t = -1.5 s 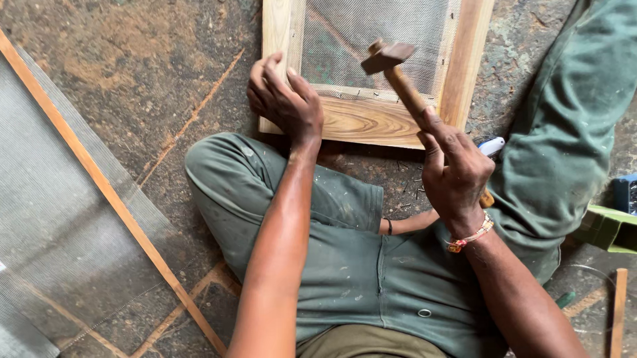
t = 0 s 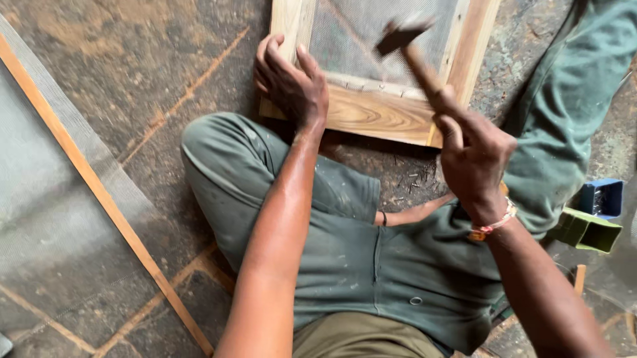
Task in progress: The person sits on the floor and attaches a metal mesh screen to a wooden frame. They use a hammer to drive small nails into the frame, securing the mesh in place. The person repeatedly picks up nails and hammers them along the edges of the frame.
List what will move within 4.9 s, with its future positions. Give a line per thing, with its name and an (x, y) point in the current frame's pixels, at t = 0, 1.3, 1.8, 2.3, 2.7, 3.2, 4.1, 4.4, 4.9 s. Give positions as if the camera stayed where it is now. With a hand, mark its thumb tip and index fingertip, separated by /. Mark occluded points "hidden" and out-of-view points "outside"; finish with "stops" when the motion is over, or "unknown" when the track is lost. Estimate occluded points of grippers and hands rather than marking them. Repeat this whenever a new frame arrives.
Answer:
hammer with wooden handle: (424, 76) (529, 79) (523, 69) (483, 93) stops
wooden frame with mesh screen: (376, 48) (405, 23) (405, 23) (391, 34) (371, 51) (350, 61) (338, 70) (340, 64) (340, 64)
left hand: (299, 49)/(279, 39) (420, 104)/(401, 45) (394, 85)/(385, 41) (322, 49)/(269, 27) (311, 32)/(262, 12) (306, 19)/outside (300, 26)/(268, 17) (313, 31)/(296, 36) (429, 150)/(429, 146)
right hand: (438, 121)/(439, 104) (504, 94)/(528, 77) (503, 95)/(536, 74) (481, 85)/(487, 90) (454, 97)/(461, 103) (447, 160)/(446, 159) (425, 174)/(432, 171) (428, 160)/(430, 148) (436, 153)/(451, 138)

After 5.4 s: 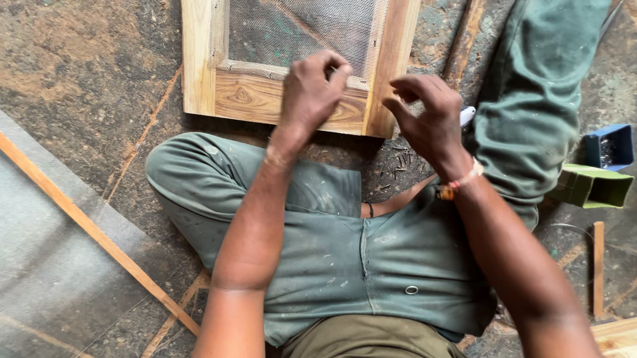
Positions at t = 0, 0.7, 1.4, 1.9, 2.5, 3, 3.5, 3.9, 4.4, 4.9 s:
hammer with wooden handle: (466, 40) (466, 40) (466, 40) (466, 40) (466, 40) (466, 40) (482, 26) (421, 54) (390, 83) (396, 75)
right hand: (383, 101)/(393, 85) (352, 89)/(355, 82) (353, 94)/(354, 87) (353, 95)/(356, 89) (360, 97)/(356, 87) (427, 54)/(427, 45) (471, 34)/(480, 24) (447, 112)/(453, 78) (420, 139)/(416, 99) (425, 137)/(420, 98)

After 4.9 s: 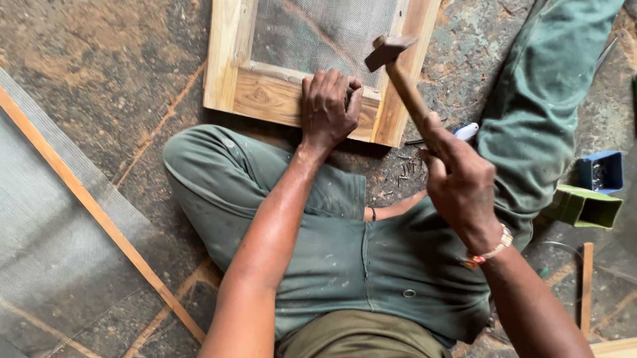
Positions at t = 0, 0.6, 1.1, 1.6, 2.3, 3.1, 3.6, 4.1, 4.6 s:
hammer with wooden handle: (408, 94) (405, 129) (418, 103) (437, 84) (425, 92) (424, 92) (431, 84) (433, 103) (505, 52)
left hand: (358, 92)/(352, 90) (351, 107)/(349, 102) (349, 61)/(347, 51) (350, 59)/(348, 50) (354, 53)/(352, 42) (352, 52)/(349, 41) (351, 53)/(349, 43) (351, 53)/(349, 42) (365, 57)/(361, 39)
right hand: (431, 153)/(429, 116) (421, 180)/(426, 143) (440, 154)/(445, 116) (450, 140)/(453, 103) (460, 133)/(457, 93) (462, 133)/(458, 94) (458, 135)/(452, 100) (455, 143)/(448, 112) (484, 77)/(510, 44)

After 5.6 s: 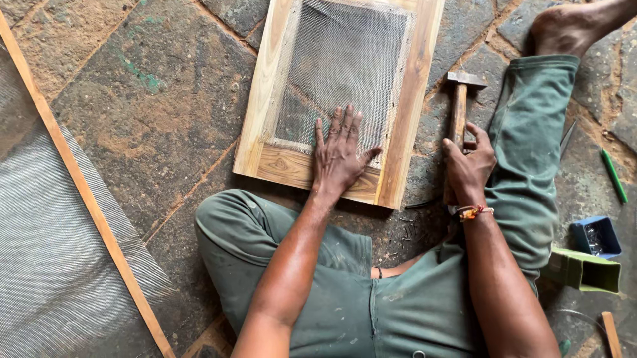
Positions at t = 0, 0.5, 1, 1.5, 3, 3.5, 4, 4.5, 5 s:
hammer with wooden handle: (459, 121) (467, 127) (467, 127) (467, 127) (467, 127) (467, 127) (467, 127) (467, 127) (480, 137)
wooden frame with mesh screen: (340, 82) (340, 83) (343, 82) (351, 83) (365, 89) (346, 80) (350, 91) (345, 72) (325, 75)
left hand: (377, 147)/(355, 109) (274, 119)/(228, 116) (256, 118)/(238, 134) (234, 117)/(235, 140) (238, 121)/(205, 124) (295, 192)/(281, 191) (276, 192)/(275, 193) (231, 136)/(230, 139) (214, 131)/(217, 132)
right hand: (449, 142)/(468, 124) (444, 133)/(458, 124) (401, 156)/(410, 167) (425, 149)/(423, 154) (418, 153)/(405, 168) (394, 156)/(383, 174) (404, 139)/(398, 147) (405, 160)/(411, 158) (460, 152)/(477, 151)

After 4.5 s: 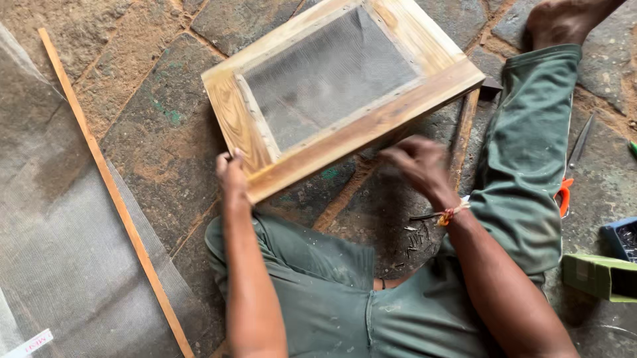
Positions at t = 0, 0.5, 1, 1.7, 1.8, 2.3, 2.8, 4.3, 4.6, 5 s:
hammer with wooden handle: (466, 131) (473, 125) (427, 124) stops
wooden frame with mesh screen: (333, 85) (314, 89) (311, 94) (302, 119) (300, 123) (302, 129) (299, 129) (312, 127) stops
left hand: (239, 152)/(240, 155) (224, 149)/(229, 150) (246, 151)/(229, 156) (254, 136)/(228, 137) (256, 135)/(232, 136) (256, 132)/(236, 134) (262, 131)/(248, 132) (363, 143)/(360, 147) stops
right hand: (394, 155)/(401, 153) (459, 143)/(477, 140) (428, 117)/(446, 90) (423, 144)/(425, 138) (424, 162)/(420, 160) (394, 218)/(399, 217) (390, 217)/(393, 213) (378, 153)/(383, 144) (377, 154)/(376, 143) (376, 155)/(374, 147)

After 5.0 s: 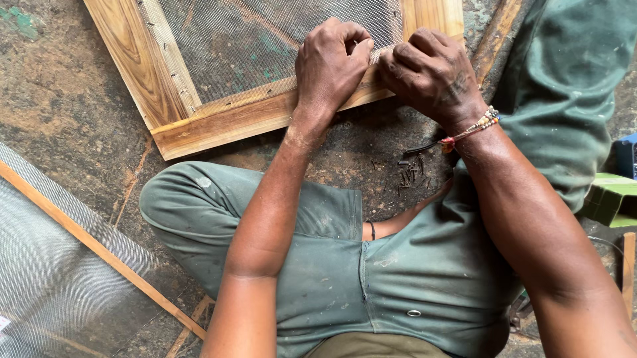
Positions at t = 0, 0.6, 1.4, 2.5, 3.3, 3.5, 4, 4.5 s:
left hand: (367, 41)/(362, 46) (369, 44)/(365, 45) (371, 46)/(366, 52) (367, 52)/(365, 57) (365, 54)/(365, 61) (370, 49)/(367, 54) (373, 52)/(369, 55) (378, 55)/(372, 56)
right hand: (388, 69)/(387, 56) (388, 73)/(389, 60) (387, 76)/(390, 66) (380, 78)/(389, 70) (387, 73)/(386, 64) (387, 71)/(389, 64) (390, 65)/(390, 59) (500, 36)/(509, 26)

